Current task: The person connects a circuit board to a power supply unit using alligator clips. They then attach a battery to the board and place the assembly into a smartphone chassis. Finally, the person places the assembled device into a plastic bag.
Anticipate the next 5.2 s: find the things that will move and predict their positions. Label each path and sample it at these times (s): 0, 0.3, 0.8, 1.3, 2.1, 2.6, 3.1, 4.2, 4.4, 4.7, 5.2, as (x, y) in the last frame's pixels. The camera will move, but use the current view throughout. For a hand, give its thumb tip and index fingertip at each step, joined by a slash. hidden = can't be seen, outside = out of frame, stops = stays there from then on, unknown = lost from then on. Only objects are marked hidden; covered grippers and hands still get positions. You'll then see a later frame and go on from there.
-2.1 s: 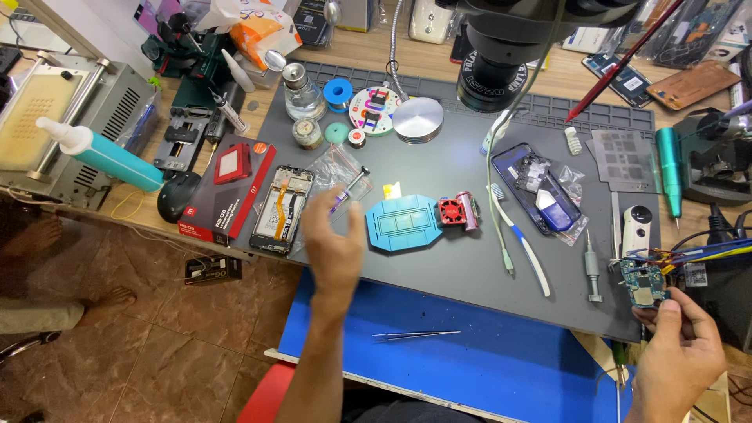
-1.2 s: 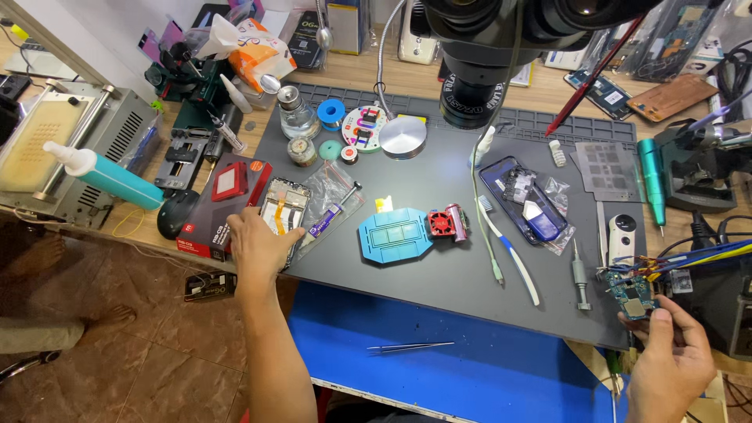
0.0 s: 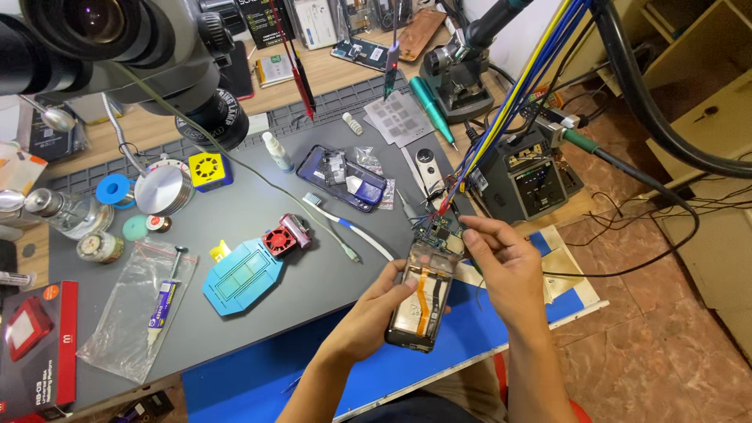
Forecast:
smartphone chassis with battery and orange flex cable: (422, 298) (438, 289) (442, 284) (451, 285) (454, 282) (455, 282) (457, 283) (458, 282) (457, 281) (452, 279) (450, 279)
blue-green circuit board: (442, 236) (457, 239) (454, 237) (462, 238) (463, 238) (461, 238) (462, 237) (463, 237) (460, 236) stops
left hand: (416, 278)/(425, 263) (429, 262)/(441, 243) (425, 250)/(449, 248) (441, 244)/(449, 244) (434, 247)/(442, 233) (445, 243)/(458, 237) (440, 235)/(465, 234) (432, 242)/(459, 240) (431, 242)/(463, 251) (428, 244)/(453, 257) (424, 241)/(452, 249)
right hand: (468, 235)/(463, 219) (487, 231)/(480, 220) (482, 230)/(475, 219) (485, 231)/(480, 218) (486, 232)/(480, 220) (484, 234)/(481, 220) (485, 232)/(480, 218) (483, 231)/(482, 217) (483, 233)/(483, 218) (482, 231)/(482, 216) (474, 228)/(474, 213)

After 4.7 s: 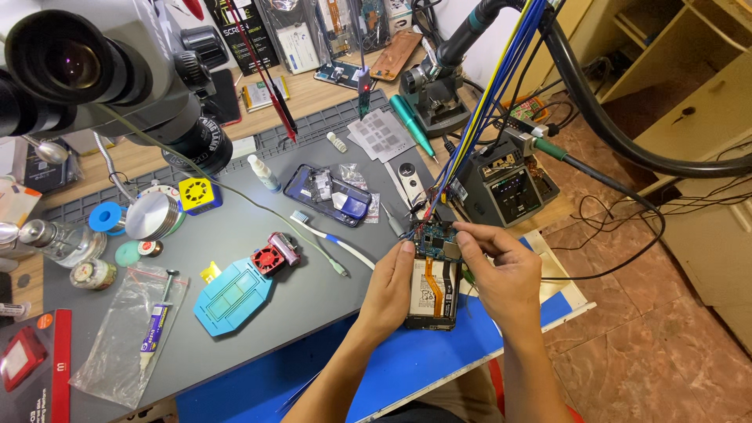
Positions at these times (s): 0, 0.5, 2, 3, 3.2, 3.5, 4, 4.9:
smartphone chassis with battery and orange flex cable: (432, 284) (431, 285) (428, 254) (430, 267) (428, 266) (433, 267) (444, 261) (441, 264)
blue-green circuit board: (437, 242) (434, 241) (426, 226) (426, 219) stops
left hand: (409, 251)/(435, 263) (406, 249)/(434, 255) (412, 232)/(428, 220) (407, 230)/(407, 246) (405, 230)/(419, 231) (401, 239)/(425, 225) (415, 255)/(429, 247) (409, 249)/(409, 254)
right hand: (459, 237)/(458, 222) (451, 234)/(451, 220) (452, 215)/(443, 209) (447, 261)/(449, 233) (438, 264)/(449, 226) (447, 259)/(457, 222) (456, 254)/(454, 217) (449, 258)/(460, 214)

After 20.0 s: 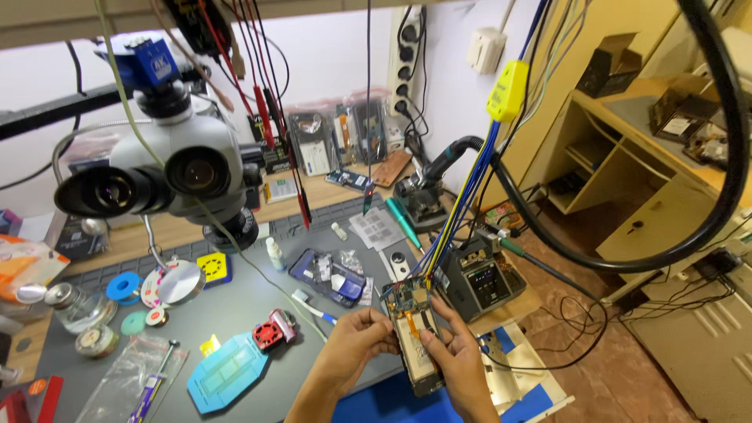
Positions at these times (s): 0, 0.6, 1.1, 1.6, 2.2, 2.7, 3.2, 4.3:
smartphone chassis with battery and orange flex cable: (416, 336) (414, 326) (415, 327) (415, 328) (414, 329) (413, 329) (411, 330) (403, 321)
blue-green circuit board: (407, 296) (405, 292) (406, 294) (406, 294) (405, 295) (405, 295) (402, 294) (394, 286)
left hand: (392, 327)/(388, 329) (390, 315)/(388, 322) (390, 317)/(388, 324) (391, 317)/(388, 324) (390, 317)/(387, 324) (389, 318)/(387, 326) (388, 317)/(383, 326) (380, 310)/(376, 319)
right hand: (423, 330)/(431, 297) (424, 322)/(430, 293) (424, 324)/(429, 297) (425, 323)/(429, 296) (424, 323)/(428, 296) (423, 324)/(430, 296) (422, 325)/(428, 296) (411, 319)/(420, 289)

